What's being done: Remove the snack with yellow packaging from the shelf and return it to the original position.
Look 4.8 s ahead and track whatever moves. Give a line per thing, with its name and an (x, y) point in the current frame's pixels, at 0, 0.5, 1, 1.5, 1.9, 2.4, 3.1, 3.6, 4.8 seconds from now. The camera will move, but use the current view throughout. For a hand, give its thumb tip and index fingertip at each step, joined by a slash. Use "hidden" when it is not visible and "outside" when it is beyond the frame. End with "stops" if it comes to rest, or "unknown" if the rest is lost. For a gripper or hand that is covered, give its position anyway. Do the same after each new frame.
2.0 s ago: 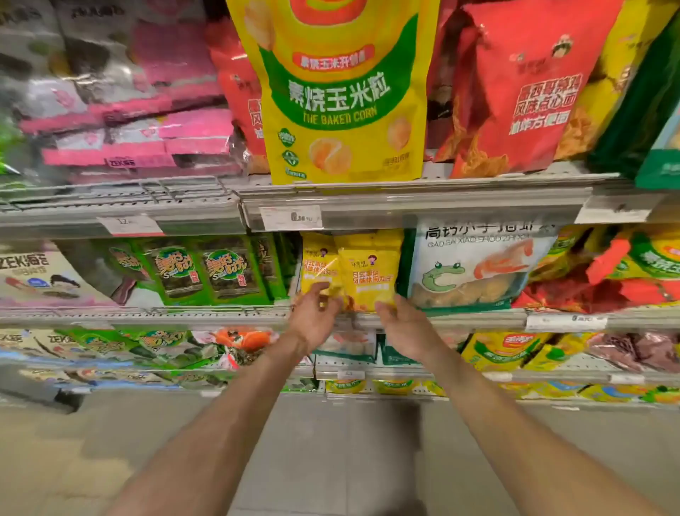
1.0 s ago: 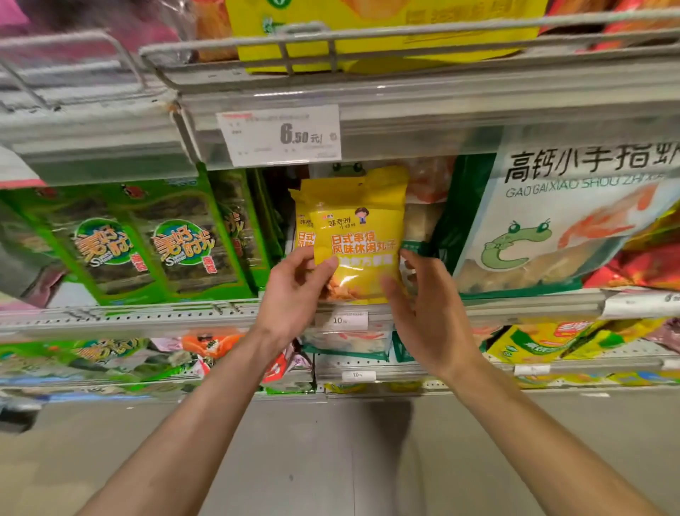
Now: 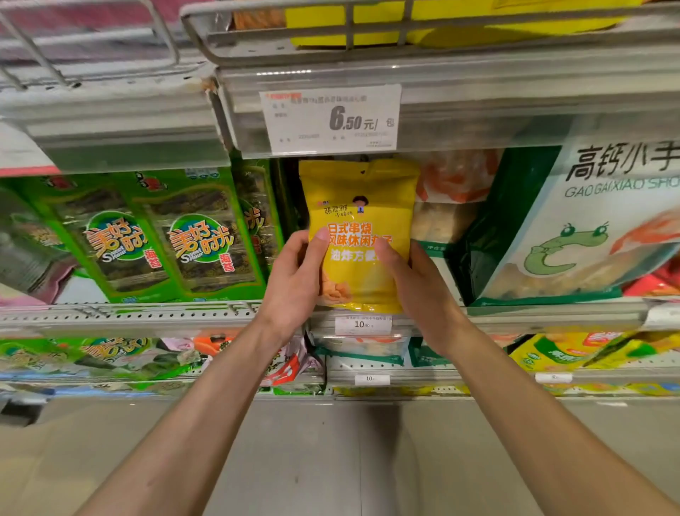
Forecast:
small yellow snack bags: (358, 236) (380, 287) hidden hidden hidden hidden hidden hidden hidden
left hand: (326, 231)/(334, 246) (333, 282)/(340, 314) unknown
right hand: (379, 239)/(374, 232) (424, 291)/(409, 287) unknown

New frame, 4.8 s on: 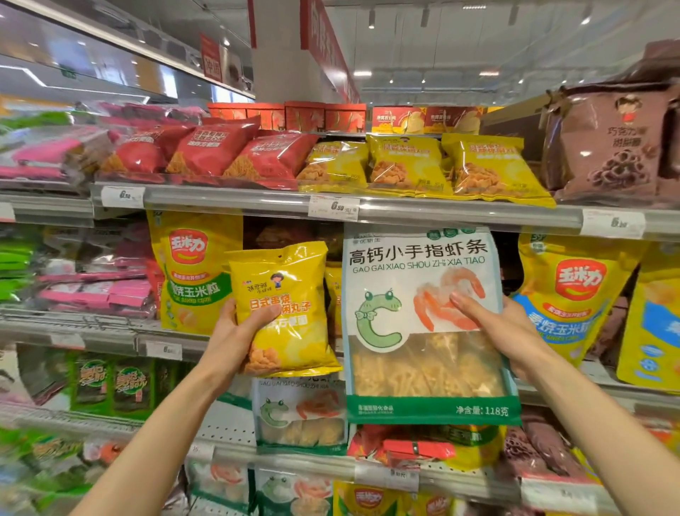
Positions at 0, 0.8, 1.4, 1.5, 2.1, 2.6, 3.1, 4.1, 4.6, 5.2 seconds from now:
small yellow snack bags: (283, 311) (365, 308) (362, 310) (362, 310) (414, 309) (423, 313) (426, 315) (424, 303) stops
white and green shrimp stick bag: (427, 325) (497, 364) (474, 354) (477, 354) (546, 376) (543, 371) (545, 372) (502, 368) (414, 402) (165, 433)
left hand: (282, 311)/(262, 293) (371, 312)/(354, 296) (374, 315)/(341, 322) (373, 316)/(345, 323) (426, 311)/(397, 316) (438, 319)/(399, 298) (423, 333)/(416, 296) (442, 348)/(426, 334) (368, 397)/(357, 381) (86, 434)/(90, 423)
right hand: (450, 297)/(456, 291) (527, 347)/(531, 343) (506, 337)/(513, 333) (507, 339)/(516, 334) (585, 368)/(591, 358) (583, 362)/(596, 356) (583, 364)/(596, 358) (544, 361)/(546, 354) (456, 402)/(463, 397) (171, 422)/(195, 409)

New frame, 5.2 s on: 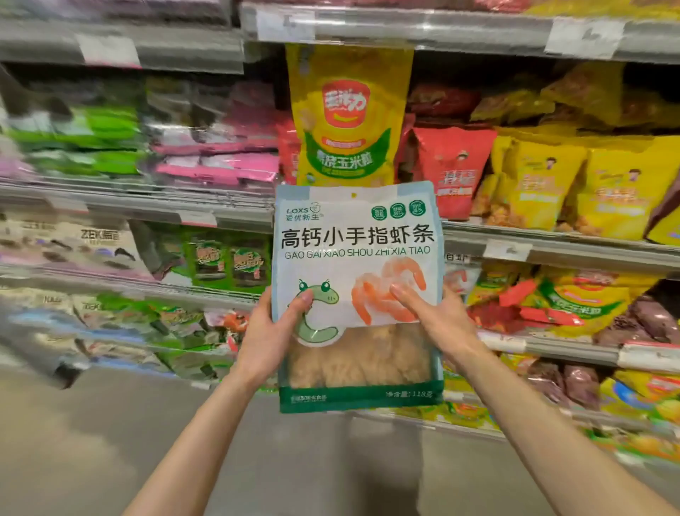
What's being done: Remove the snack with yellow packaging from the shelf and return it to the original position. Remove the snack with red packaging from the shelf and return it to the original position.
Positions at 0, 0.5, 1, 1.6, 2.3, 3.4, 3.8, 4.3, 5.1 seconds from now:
white and green shrimp stick bag: (359, 298) (282, 303) (275, 321) (312, 279) (313, 269) (325, 273) stops
left hand: (309, 295)/(302, 286) (244, 301)/(242, 295) (247, 314)/(249, 305) (286, 270)/(285, 263) (296, 270)/(291, 257) (304, 292)/(294, 273) (306, 283)/(296, 271) (303, 289)/(297, 278) (291, 301)/(283, 285)
right hand: (394, 285)/(402, 276) (309, 295)/(312, 287) (295, 318)/(310, 316) (339, 273)/(353, 274) (347, 268)/(355, 263) (339, 288)/(367, 273) (343, 286)/(367, 269) (346, 291)/(367, 279) (331, 307)/(362, 303)

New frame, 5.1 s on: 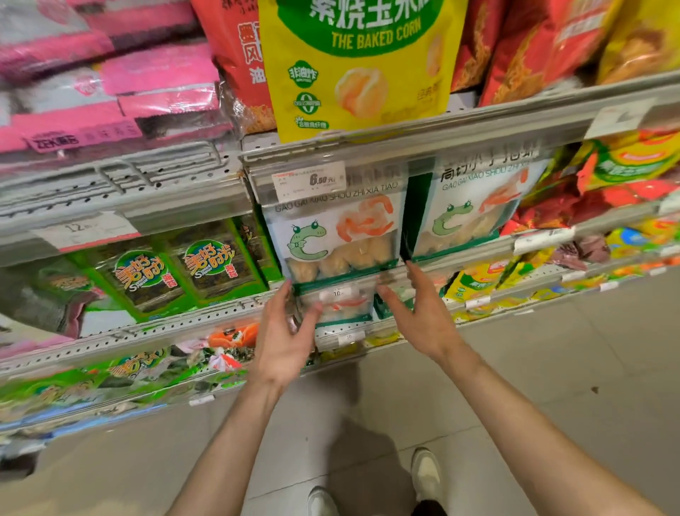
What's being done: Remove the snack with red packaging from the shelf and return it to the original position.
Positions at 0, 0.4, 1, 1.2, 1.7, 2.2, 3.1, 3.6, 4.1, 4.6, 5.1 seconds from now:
small red snack bags: (579, 197) (579, 197) (579, 197) (579, 197) (579, 197) (570, 201) (563, 195) (556, 198) (616, 215) (669, 260) (645, 236)
left hand: (321, 301)/(290, 277) (412, 379)/(384, 334) outside outside (629, 203)/(586, 180) (579, 205)/(573, 199) (613, 198)/(571, 180) (589, 199)/(554, 181) (673, 199)/(612, 191) outside/(677, 238) outside
right hand: (381, 286)/(409, 259) (493, 379)/(486, 338) outside outside outside (631, 207)/(610, 189) (601, 204)/(575, 175) (597, 204)/(584, 183) (657, 205)/(642, 195) outside outside

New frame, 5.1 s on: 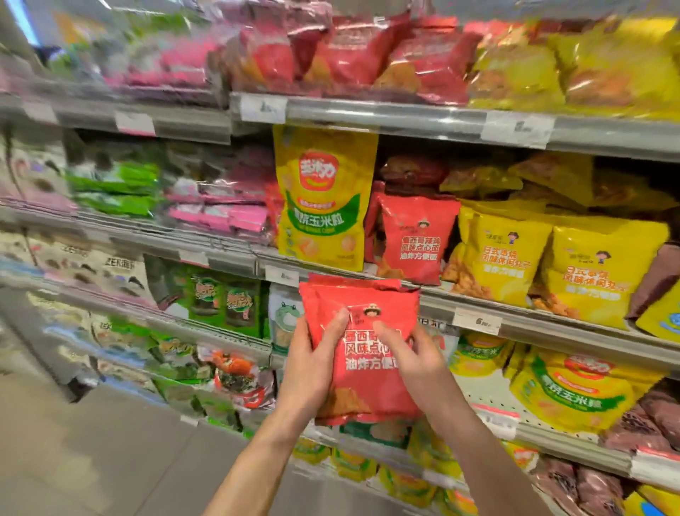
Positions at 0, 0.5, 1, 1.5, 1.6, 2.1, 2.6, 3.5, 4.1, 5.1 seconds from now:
small red snack bags: (361, 349) (298, 247) (263, 223) (241, 219) (232, 218) (206, 215) (218, 196) (226, 198) (258, 207) (254, 215)
yellow and green baked corn pouch: (322, 197) (322, 197) (322, 197) (326, 199) (328, 198) (319, 197) (333, 201) (333, 221) (355, 235) (365, 244)
left hand: (346, 314)/(340, 306) (288, 210)/(282, 215) (269, 200)/(271, 204) (249, 196)/(248, 197) (237, 195)/(238, 195) (210, 196)/(216, 199) (223, 182)/(233, 184) (234, 186)/(242, 187) (276, 196)/(275, 197) (274, 208)/(269, 213)
right hand: (374, 326)/(373, 321) (308, 217)/(321, 219) (274, 193)/(299, 201) (307, 195)/(371, 191) (308, 197)/(370, 195) (314, 184)/(334, 177) (329, 175)/(341, 173) (332, 202)/(343, 193) (350, 223)/(365, 215) (362, 231)/(388, 223)

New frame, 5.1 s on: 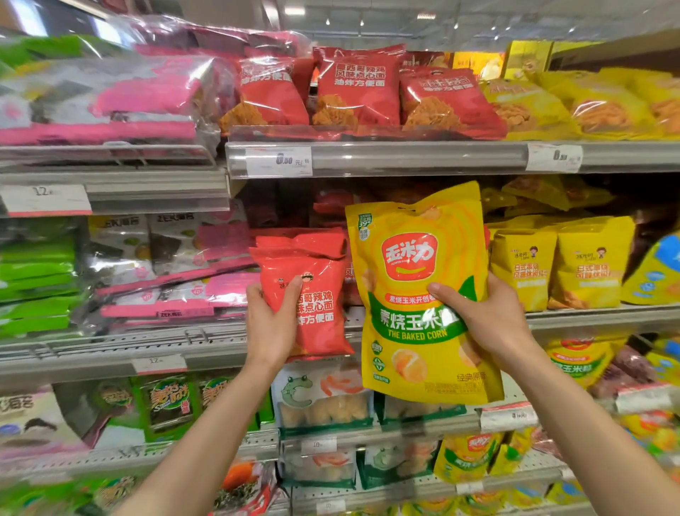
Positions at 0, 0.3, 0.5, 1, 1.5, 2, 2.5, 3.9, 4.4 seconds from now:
small red snack bags: (305, 300) (355, 292) (397, 275) (409, 275) (393, 274) (402, 273) (402, 273) hidden hidden
yellow and green baked corn pouch: (423, 296) (462, 294) (479, 289) (482, 284) (468, 284) (440, 309) (422, 397) (611, 423) (557, 380)
left hand: (297, 278)/(280, 283) (341, 260)/(303, 260) (364, 248)/(340, 253) (369, 264)/(352, 267) (363, 289)/(344, 253) (398, 312)/(368, 293) (403, 401)/(386, 375) (598, 429)/(580, 413) (554, 386)/(516, 369)
right hand: (433, 285)/(450, 269) (476, 285)/(487, 270) (493, 275)/(504, 261) (496, 275)/(507, 263) (481, 274)/(493, 263) (456, 297)/(461, 281) (447, 390)/(449, 369) (630, 416)/(612, 403) (573, 366)/(565, 359)

